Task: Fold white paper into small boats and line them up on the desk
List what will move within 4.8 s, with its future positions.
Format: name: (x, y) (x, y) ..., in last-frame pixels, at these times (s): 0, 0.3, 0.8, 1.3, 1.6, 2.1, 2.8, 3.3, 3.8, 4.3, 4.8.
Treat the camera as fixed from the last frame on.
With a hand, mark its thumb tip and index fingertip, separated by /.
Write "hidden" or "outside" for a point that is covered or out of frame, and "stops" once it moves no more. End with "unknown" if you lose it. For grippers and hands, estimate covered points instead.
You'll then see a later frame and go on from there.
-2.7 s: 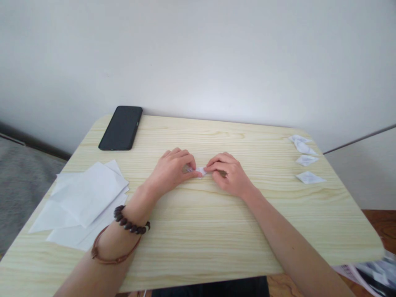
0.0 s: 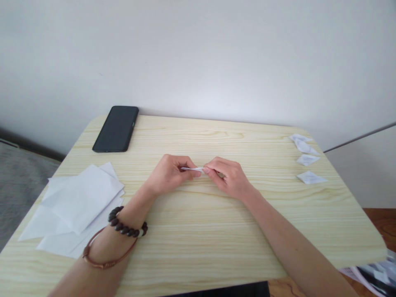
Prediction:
white folded paper boat: (199, 170) (199, 170) (199, 167) (199, 168) (203, 157) (198, 159) (202, 166) (204, 164) (202, 166) (201, 164) (203, 161)
left hand: (202, 172)/(197, 175) (201, 167)/(200, 176) (204, 170)/(201, 171) (203, 174)/(201, 174) (202, 159)/(198, 159) (201, 159)/(200, 152) (201, 167)/(205, 158) (200, 163)/(196, 167) (197, 165)/(191, 175) (197, 166)/(199, 161) (200, 164)/(203, 161)
right hand: (207, 171)/(204, 175) (209, 167)/(207, 175) (209, 166)/(209, 174) (206, 172)/(204, 174) (211, 165)/(211, 169) (202, 173)/(204, 170) (206, 169)/(203, 161) (207, 165)/(209, 167) (206, 165)/(206, 165) (211, 165)/(203, 166) (212, 163)/(205, 162)

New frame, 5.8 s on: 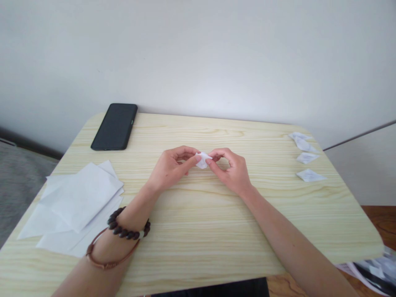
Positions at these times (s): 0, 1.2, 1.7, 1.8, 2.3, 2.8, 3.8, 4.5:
left hand: (204, 158)/(202, 156) (207, 166)/(204, 166) (209, 170)/(204, 168) (209, 168)/(204, 169) (208, 168)/(205, 169) (208, 171)/(204, 170) (202, 159)/(201, 161) (195, 150)/(192, 152)
right hand: (209, 161)/(209, 158) (207, 163)/(207, 163) (205, 165)/(204, 165) (204, 166)/(203, 166) (206, 163)/(206, 163) (207, 162)/(205, 164) (210, 161)/(208, 161) (210, 159)/(212, 153)

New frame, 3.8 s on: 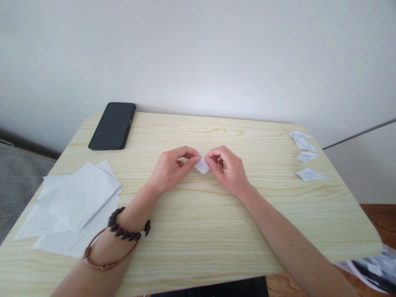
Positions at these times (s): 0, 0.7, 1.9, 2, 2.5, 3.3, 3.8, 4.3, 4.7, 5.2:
white folded paper boat: (202, 165) (202, 156) (200, 158) (200, 158) (200, 159) (200, 160) (200, 161) stops
left hand: (201, 158)/(201, 160) (194, 149)/(191, 151) (195, 161)/(188, 164) (196, 163)/(190, 166) (200, 163)/(194, 165) (201, 161)/(191, 160) (201, 166)/(199, 159) (200, 160)/(201, 163) (203, 171)/(201, 167) (203, 163)/(198, 168)
right hand: (209, 161)/(207, 160) (209, 158)/(211, 152) (209, 163)/(208, 158) (208, 164)/(206, 159) (207, 164)/(207, 165) (205, 164)/(208, 159) (206, 163)/(207, 161) (204, 163)/(203, 164) (204, 167)/(202, 168) (203, 164)/(206, 166)

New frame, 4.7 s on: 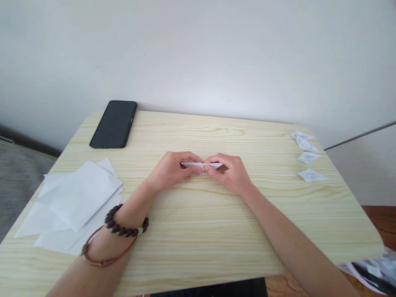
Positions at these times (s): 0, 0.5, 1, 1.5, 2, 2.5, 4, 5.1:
left hand: (204, 170)/(202, 166) (205, 162)/(200, 167) (204, 167)/(204, 171) (203, 157)/(204, 175) (206, 170)/(204, 169) (203, 159)/(206, 176) (197, 166)/(203, 160) (203, 166)/(203, 162)
right hand: (205, 167)/(203, 167) (205, 163)/(208, 166) (206, 165)/(212, 175) (211, 159)/(218, 177) (206, 168)/(211, 176) (208, 164)/(221, 178) (213, 164)/(209, 166) (208, 168)/(205, 163)

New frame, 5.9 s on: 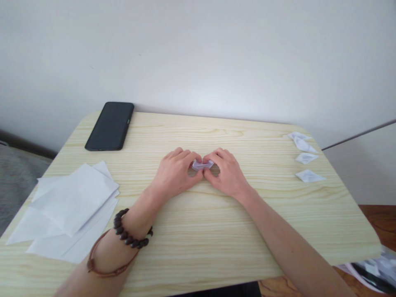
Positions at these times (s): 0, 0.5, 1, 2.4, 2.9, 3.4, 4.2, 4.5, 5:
white folded paper boat: (202, 166) (203, 165) (202, 165) (202, 163) (201, 158) (200, 162) (200, 157) (199, 157) (204, 154)
left hand: (200, 170)/(201, 164) (201, 169)/(201, 163) (201, 169)/(201, 163) (200, 167)/(199, 161) (190, 159)/(189, 158) (191, 158)/(192, 162) (193, 160)/(193, 147) (192, 160)/(190, 157) (190, 156)/(191, 158)
right hand: (207, 169)/(202, 165) (207, 169)/(202, 164) (206, 169)/(202, 163) (207, 167)/(204, 160) (213, 160)/(211, 156) (211, 160)/(206, 162) (212, 159)/(210, 154) (211, 160)/(211, 155) (217, 152)/(213, 153)

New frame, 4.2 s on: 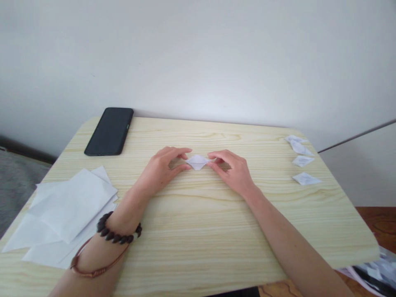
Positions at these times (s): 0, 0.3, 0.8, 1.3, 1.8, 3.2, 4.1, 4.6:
white folded paper boat: (198, 162) (197, 162) (202, 159) (202, 162) (234, 172) (311, 198) stops
white paper sheet: (74, 204) (74, 204) (74, 204) (74, 204) (74, 204) (74, 204) (85, 206) (86, 197)
left hand: (191, 165)/(191, 151) (190, 164)/(188, 161) (188, 161)/(190, 162) (189, 165)/(189, 166) (200, 176)/(202, 162) (146, 189)/(137, 168) (112, 192)/(113, 196) (94, 185)/(104, 174)
right hand: (210, 163)/(207, 158) (209, 164)/(209, 159) (215, 156)/(211, 157) (215, 158)/(210, 159) (245, 168)/(240, 170) (200, 170)/(195, 166) stops

